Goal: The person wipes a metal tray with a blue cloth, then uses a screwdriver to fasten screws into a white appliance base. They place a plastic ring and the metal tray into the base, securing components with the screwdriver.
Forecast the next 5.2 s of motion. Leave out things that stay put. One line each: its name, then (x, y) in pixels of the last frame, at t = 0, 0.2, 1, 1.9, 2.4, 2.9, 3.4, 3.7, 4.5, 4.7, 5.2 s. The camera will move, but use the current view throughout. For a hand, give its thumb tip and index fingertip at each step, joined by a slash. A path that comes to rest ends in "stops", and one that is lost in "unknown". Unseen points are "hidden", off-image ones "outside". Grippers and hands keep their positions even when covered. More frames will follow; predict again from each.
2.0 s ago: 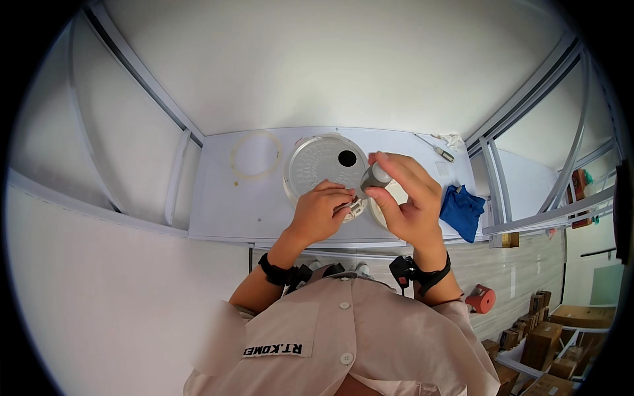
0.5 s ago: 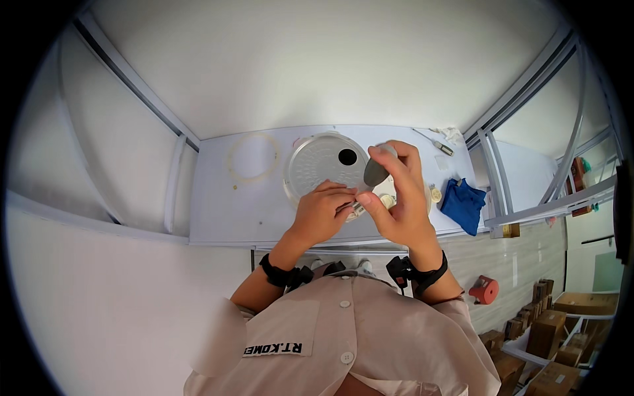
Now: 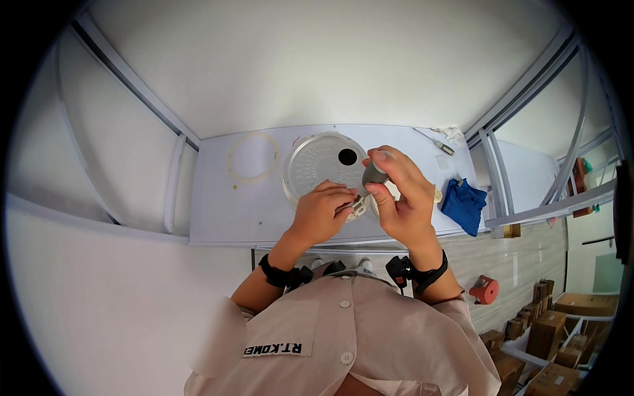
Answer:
grey-handled screwdriver: (372, 179) (373, 179) (432, 180) (481, 209) (476, 199) (477, 182) (477, 183) (477, 183) (468, 181) (471, 180) (445, 185)
small metal screw: hidden hidden hidden hidden (394, 197) (413, 188) (412, 189) (411, 191) (399, 179) (400, 177) (379, 197)
left hand: (348, 208)/(353, 199) (349, 208)/(353, 200) (355, 206)/(360, 193) (387, 202)/(385, 199) (400, 196)/(398, 194) (409, 187)/(412, 187) (408, 187)/(411, 186) (406, 187)/(410, 188) (394, 177)/(397, 176) (395, 175)/(397, 173) (375, 201)/(381, 194)
right hand: (367, 181)/(371, 153) (367, 183)/(375, 155) (429, 180)/(452, 142) (477, 215)/(492, 191) (473, 203)/(486, 180) (486, 184)/(498, 166) (489, 184)/(500, 167) (491, 184)/(500, 167) (481, 184)/(486, 167) (486, 184)/(492, 168) (469, 180)/(472, 166)

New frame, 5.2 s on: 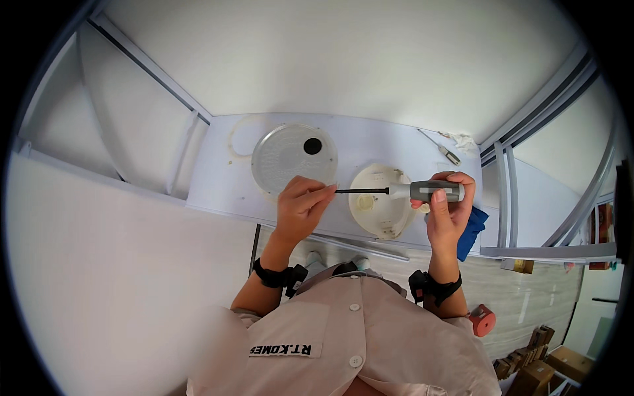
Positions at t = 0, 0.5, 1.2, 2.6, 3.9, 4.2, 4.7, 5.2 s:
grey-handled screwdriver: (406, 191) (315, 186) (279, 173) (223, 175) (242, 179) (255, 180) (261, 172) (258, 177)
small metal screw: (334, 191) (285, 192) (281, 189) hidden hidden hidden hidden hidden
left hand: (331, 195)/(334, 188) (285, 197)/(284, 191) (282, 203)/(280, 188) (280, 195)/(279, 188) (293, 202)/(287, 195) (297, 202)/(290, 196) (293, 201)/(289, 195) (288, 198)/(290, 195)
right hand: (435, 190)/(448, 175) (318, 193)/(340, 162) (272, 174)/(302, 138) (223, 192)/(211, 161) (243, 189)/(234, 149) (250, 188)/(250, 143) (265, 170)/(264, 120) (257, 183)/(257, 139)

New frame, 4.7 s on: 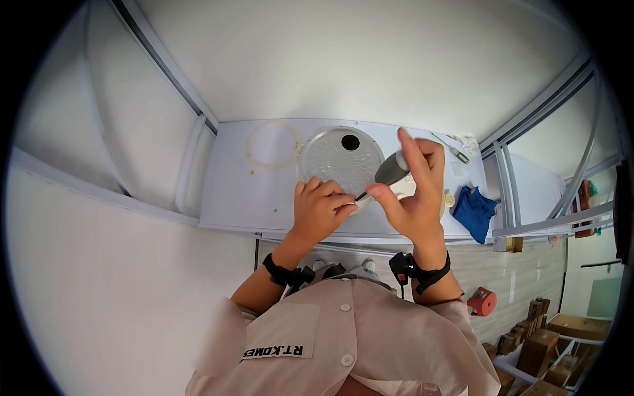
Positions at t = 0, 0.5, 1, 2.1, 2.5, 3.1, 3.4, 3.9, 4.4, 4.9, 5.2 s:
grey-handled screwdriver: (385, 174) (383, 179) (382, 180) (378, 180) (381, 182) (379, 182) (382, 180) (387, 174) (374, 187) (377, 183) (376, 175)
right hand: (377, 173)/(406, 123) (369, 186)/(393, 140) (365, 193)/(389, 145) (364, 197)/(379, 150) (366, 191)/(382, 156) (367, 190)/(379, 153) (361, 185)/(394, 154) (370, 167)/(390, 134) (373, 198)/(370, 164) (361, 188)/(382, 162) (356, 185)/(385, 136)

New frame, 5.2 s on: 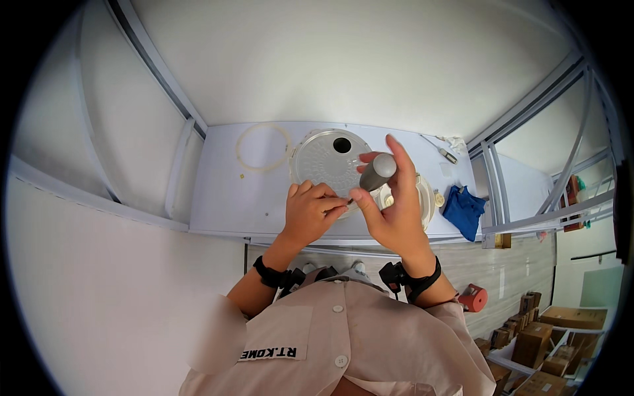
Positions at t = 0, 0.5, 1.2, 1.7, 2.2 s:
grey-handled screwdriver: (372, 177) (414, 180) (358, 206) (384, 193) (422, 191)
white round appliance with metal top: (333, 172) (335, 171) (335, 173) (337, 174) (347, 174)
left hand: (343, 208)/(344, 203) (342, 209)/(344, 200) (314, 207)/(305, 183) (323, 208)/(321, 199) (340, 209)/(341, 201)
right hand: (353, 187)/(381, 138) (393, 179)/(419, 145) (346, 210)/(353, 188) (367, 199)/(371, 174) (407, 187)/(408, 176)

